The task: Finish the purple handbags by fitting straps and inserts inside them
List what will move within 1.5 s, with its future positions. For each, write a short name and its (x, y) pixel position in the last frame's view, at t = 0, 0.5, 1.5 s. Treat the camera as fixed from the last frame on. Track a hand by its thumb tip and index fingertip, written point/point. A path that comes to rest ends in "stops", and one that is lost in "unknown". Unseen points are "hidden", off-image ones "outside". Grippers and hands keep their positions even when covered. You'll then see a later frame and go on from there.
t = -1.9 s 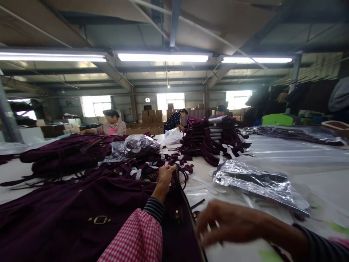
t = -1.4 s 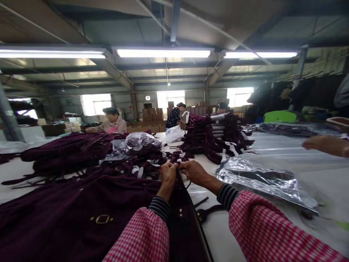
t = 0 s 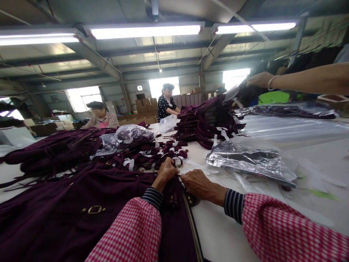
purple handbag with gold buckle: (104, 213) (104, 219) outside
left hand: (176, 161)/(174, 165) (176, 168)/(175, 162) outside
right hand: (186, 181)/(186, 183) (190, 193)/(191, 196) outside

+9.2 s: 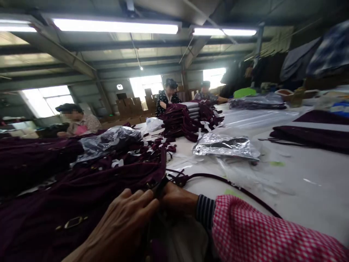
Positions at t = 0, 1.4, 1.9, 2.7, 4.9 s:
purple handbag with gold buckle: (87, 217) (92, 208) (83, 212) (91, 208) hidden
coiled purple strap with white wrap: hidden hidden hidden (169, 154) (214, 216)
left hand: (140, 220)/(153, 211) (157, 189)/(165, 184) (152, 197)/(156, 199) (160, 192)/(161, 195) unknown
right hand: (154, 210)/(150, 208) (160, 197)/(161, 193) (164, 197)/(164, 198) (173, 151)/(172, 151) (332, 232)/outside

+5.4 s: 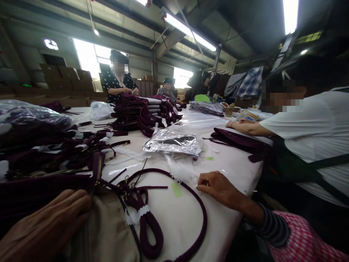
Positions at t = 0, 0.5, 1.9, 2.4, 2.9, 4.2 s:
coiled purple strap with white wrap: (146, 218) (146, 218) (148, 213) (135, 240) (132, 241) (135, 230)
right hand: (201, 187)/(203, 190) (216, 191)/(220, 197) (130, 183)/(126, 189) (104, 211)/(105, 219) (101, 212)/(100, 221) (101, 207)/(97, 211)

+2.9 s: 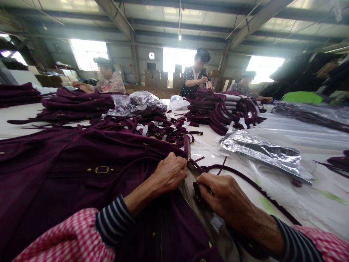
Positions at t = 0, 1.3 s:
purple handbag with gold buckle: (109, 189) (114, 184)
coiled purple strap with white wrap: (222, 226) (218, 216)
right hand: (202, 185)/(199, 191) (195, 179)/(193, 180)

